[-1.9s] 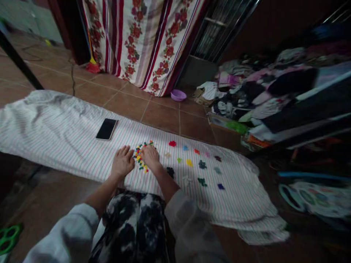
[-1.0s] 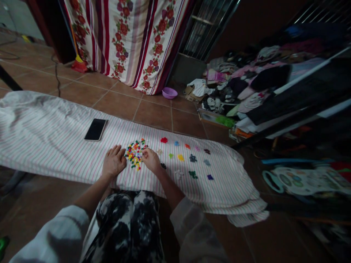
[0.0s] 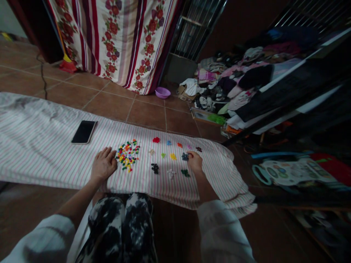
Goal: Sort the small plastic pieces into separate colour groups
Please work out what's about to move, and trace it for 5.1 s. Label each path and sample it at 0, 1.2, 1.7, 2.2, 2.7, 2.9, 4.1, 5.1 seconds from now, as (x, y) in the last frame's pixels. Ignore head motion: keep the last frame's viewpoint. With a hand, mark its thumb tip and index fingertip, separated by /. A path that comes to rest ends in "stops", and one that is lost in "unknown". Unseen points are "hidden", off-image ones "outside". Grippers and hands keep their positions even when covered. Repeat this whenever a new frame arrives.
small brown plastic piece: hidden hidden hidden hidden (120, 147) (120, 149) (175, 149) (201, 151)
right hand: (191, 155)/(186, 153) (171, 150)/(167, 148) (124, 152)/(120, 150) (123, 149)/(121, 148) (121, 149)/(120, 148) (121, 149)/(120, 149) (176, 152)/(173, 149) (201, 154)/(200, 149)

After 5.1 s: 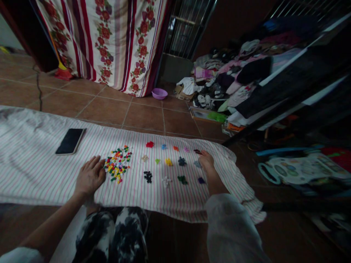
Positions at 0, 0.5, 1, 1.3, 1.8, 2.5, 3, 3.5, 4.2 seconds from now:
small brown plastic piece: hidden hidden hidden hidden hidden hidden hidden (111, 156) (118, 154)
right hand: (199, 156)/(198, 151) (200, 156)/(199, 152) (192, 154)/(190, 152) (164, 158)/(161, 155) (124, 165)/(120, 165) (121, 153)/(118, 153) (117, 156)/(114, 156) (112, 157)/(110, 158) (120, 154)/(121, 156)

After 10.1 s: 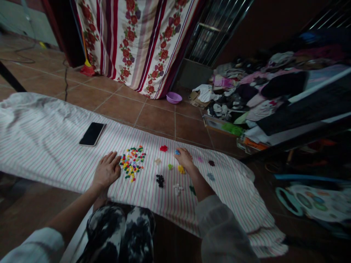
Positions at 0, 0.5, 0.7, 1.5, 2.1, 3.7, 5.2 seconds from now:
small brown plastic piece: hidden hidden hidden hidden (121, 159) (164, 158) (214, 164)
right hand: (176, 155)/(175, 150) (166, 153)/(162, 150) (147, 156)/(143, 155) (128, 155)/(124, 154) (123, 162)/(122, 162) (165, 159)/(162, 158) (213, 166)/(212, 162)

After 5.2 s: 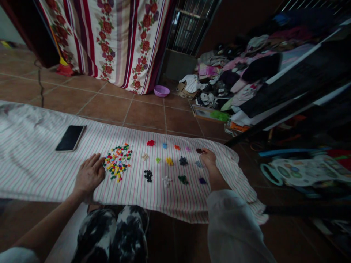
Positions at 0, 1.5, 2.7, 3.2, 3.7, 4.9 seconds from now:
small brown plastic piece: hidden hidden (135, 147) (175, 145) (201, 152) hidden
right hand: (201, 153)/(199, 150) (181, 145)/(181, 142) (135, 150)/(132, 150) (176, 147)/(176, 145) (201, 150)/(201, 149) (195, 147)/(194, 144)

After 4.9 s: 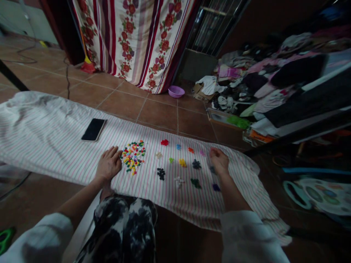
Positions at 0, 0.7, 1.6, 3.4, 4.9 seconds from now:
small grey plastic piece: hidden hidden (139, 160) (218, 165) hidden
right hand: (211, 152)/(209, 149) (144, 162)/(140, 160) (142, 163)/(139, 161) (219, 164)/(221, 164) (190, 154)/(187, 150)

